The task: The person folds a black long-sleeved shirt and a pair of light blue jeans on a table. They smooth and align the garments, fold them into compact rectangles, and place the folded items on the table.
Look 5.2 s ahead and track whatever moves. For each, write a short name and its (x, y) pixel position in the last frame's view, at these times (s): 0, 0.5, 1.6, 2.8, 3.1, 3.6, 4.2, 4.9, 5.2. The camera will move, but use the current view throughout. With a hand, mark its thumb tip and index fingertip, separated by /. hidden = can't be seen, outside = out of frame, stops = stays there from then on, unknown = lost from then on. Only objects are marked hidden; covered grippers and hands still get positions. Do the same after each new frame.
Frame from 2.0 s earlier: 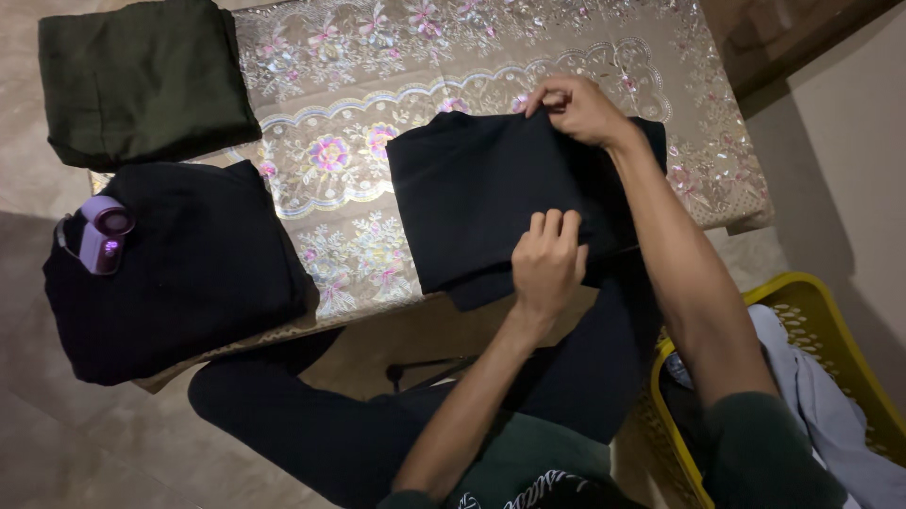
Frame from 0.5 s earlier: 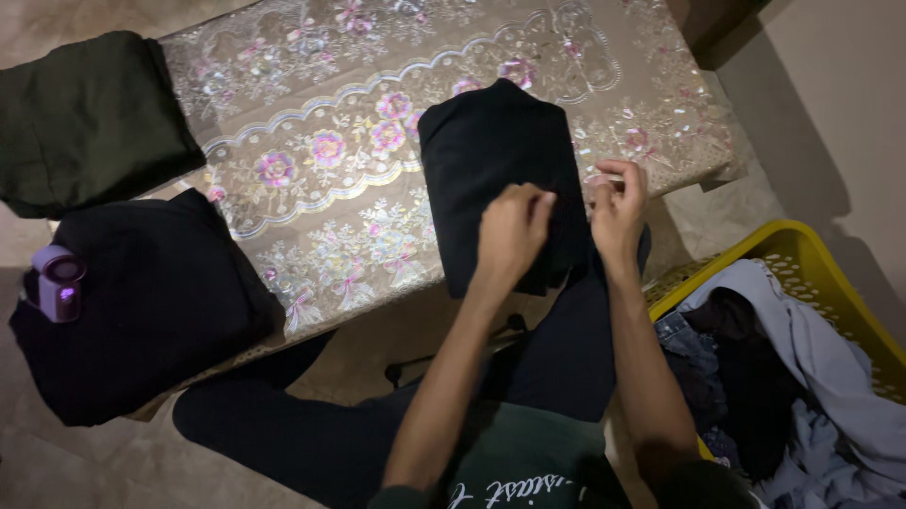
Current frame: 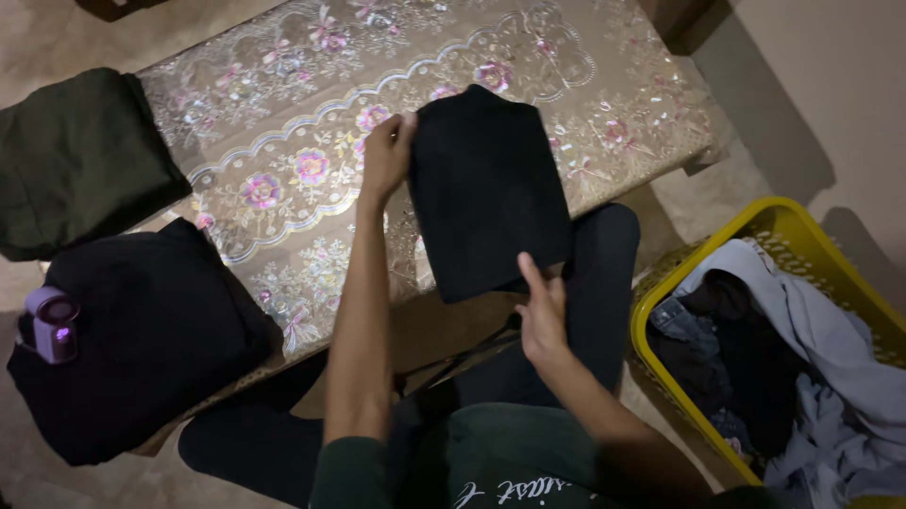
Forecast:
black folded shirt: (488, 195) (413, 194) (415, 219) (410, 221) (407, 224) (400, 207) (413, 216) stops
left hand: (412, 114)/(407, 129) (328, 236)/(321, 271) (443, 123)/(445, 112) (439, 127)/(423, 137) (449, 122)/(435, 130) (311, 195)/(263, 208) (396, 200)/(360, 164) (365, 226)/(309, 207) (363, 229)/(309, 210)
right hand: (526, 262)/(538, 251) (492, 161)/(508, 133) (475, 160)/(483, 150) (463, 197)/(456, 178) (464, 196)/(457, 182) (469, 152)/(479, 145) (400, 197)/(391, 152) (416, 201)/(426, 153) (424, 200)/(439, 150)

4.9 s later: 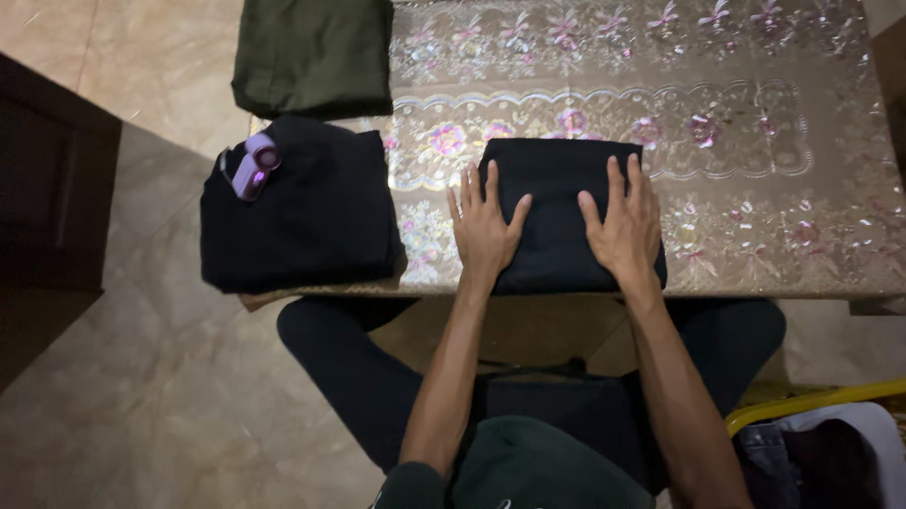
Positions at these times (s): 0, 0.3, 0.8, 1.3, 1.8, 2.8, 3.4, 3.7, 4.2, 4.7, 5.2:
black folded shirt: (559, 215) (559, 215) (553, 237) (503, 184) (339, 71) (321, 85) stops
light blue jeans: (856, 421) (856, 421) (856, 421) (856, 421) (856, 421) (856, 421) (856, 421) (856, 421) (856, 421) outside outside
left hand: (528, 199)/(489, 162) (524, 201)/(487, 165) (513, 252)/(482, 241) (422, 179)/(431, 171) (285, 92)/(287, 104) (456, 196)/(449, 179) (536, 238)/(525, 223) (532, 227)/(520, 217) (558, 235)/(545, 224) outside outside
right hand: (584, 198)/(615, 159) (588, 200)/(626, 162) (612, 240)/(630, 237) (588, 176)/(580, 162) (384, 81)/(394, 72) (559, 221)/(568, 205) (761, 508)/(779, 502) outside outside outside outside

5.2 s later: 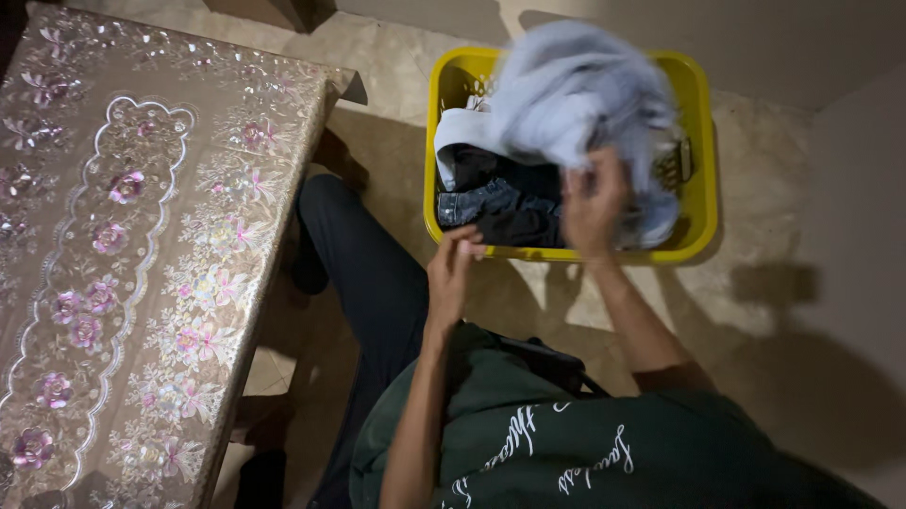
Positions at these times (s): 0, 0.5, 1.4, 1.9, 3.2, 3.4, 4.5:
light blue jeans: (580, 106) (224, 351) (239, 400) (283, 396) (101, 296) (227, 350) (166, 433)
left hand: (469, 246)/(472, 230) (157, 375)/(144, 340) (207, 460)/(164, 456) (179, 454)/(183, 425) (262, 380)/(200, 372) (140, 406)/(138, 396) outside
right hand: (573, 168)/(584, 172) (388, 368)/(372, 366) (175, 380)/(155, 376) (162, 330)/(130, 318) (178, 330)/(151, 331) (180, 370)/(166, 373) (247, 345)/(205, 353)

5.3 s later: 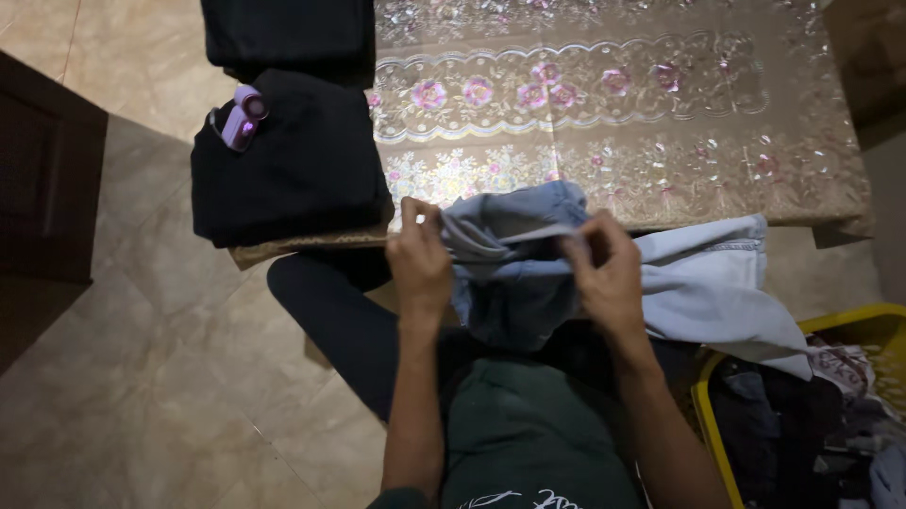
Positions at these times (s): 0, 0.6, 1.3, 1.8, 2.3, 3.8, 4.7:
light blue jeans: (521, 262) (549, 241) (514, 234) (460, 261) (601, 214) (648, 159) (655, 157)
left hand: (431, 204)/(434, 219) (558, 265)/(555, 253) (504, 269)/(508, 259) (556, 231)/(563, 219) (466, 275)/(473, 267) (497, 225)/(503, 219) (499, 217)/(513, 214)
right hand: (561, 237)/(573, 248) (584, 231)/(593, 242) (429, 347)/(437, 326) (576, 230)/(597, 221) (787, 83)/(800, 88) (576, 228)/(584, 228) (555, 274)/(559, 252)

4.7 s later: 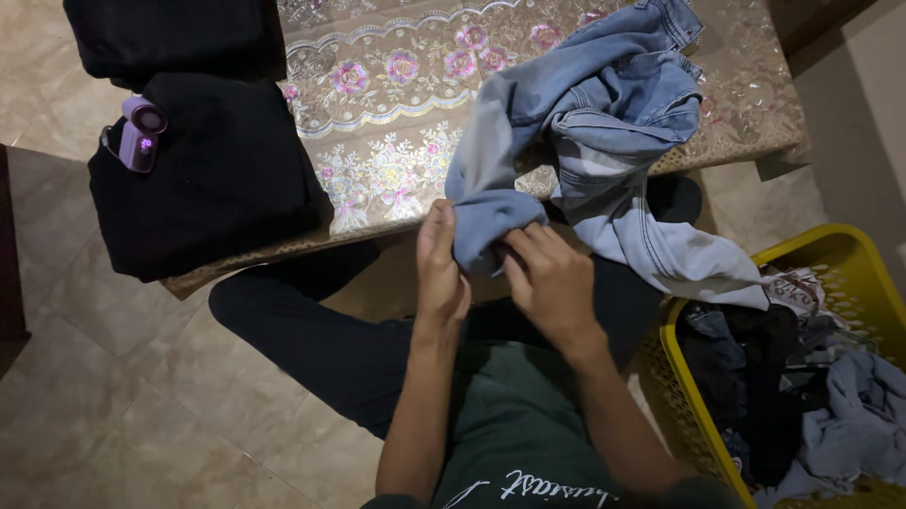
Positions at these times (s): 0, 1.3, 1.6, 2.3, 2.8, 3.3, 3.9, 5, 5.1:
light blue jeans: (595, 127) (587, 131) (595, 125) (619, 144) (623, 132) (605, 136) (601, 125) (606, 137) (603, 139)
left hand: (444, 207)/(458, 202) (504, 229)/(483, 212) (444, 219)/(452, 219) (476, 188)/(485, 194) (480, 198)/(469, 182) (473, 214)/(450, 206) (384, 197)/(373, 200) (442, 291)/(430, 286) (411, 259)/(399, 261)
right hand: (508, 260)/(510, 237) (528, 225)/(538, 225) (520, 231)/(544, 194) (533, 233)/(529, 191) (540, 202)/(527, 176) (524, 212)/(512, 165) (599, 138)/(591, 135) (631, 124)/(628, 116) (628, 128)/(626, 118)

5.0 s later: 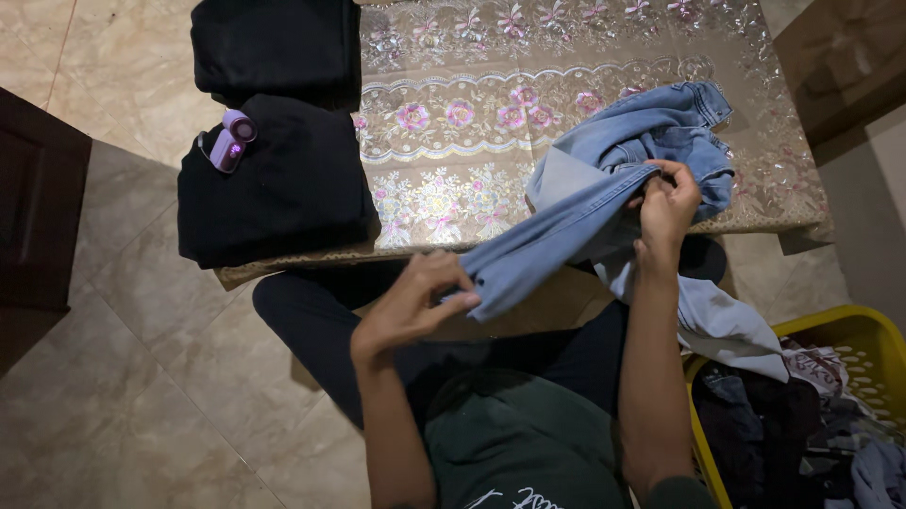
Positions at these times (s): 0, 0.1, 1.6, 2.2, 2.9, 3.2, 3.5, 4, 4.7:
light blue jeans: (630, 177) (627, 178) (624, 164) (633, 159) (621, 171) (620, 170) (619, 159) (660, 159) (611, 52)
left hand: (474, 298)/(462, 294) (450, 265)/(438, 266) (469, 251)/(470, 220) (424, 238)/(427, 237) (440, 229)/(435, 242) (410, 202)/(413, 217) (452, 187)/(430, 156) (627, 193)/(614, 155) (510, 130)/(485, 120)
right hand: (650, 170)/(648, 163) (648, 173)/(646, 164) (664, 136)/(664, 141) (663, 132)/(665, 136) (664, 133)/(663, 138) (659, 138)/(658, 141) (674, 177)/(690, 156) (736, 196)/(745, 199) (738, 24)/outside

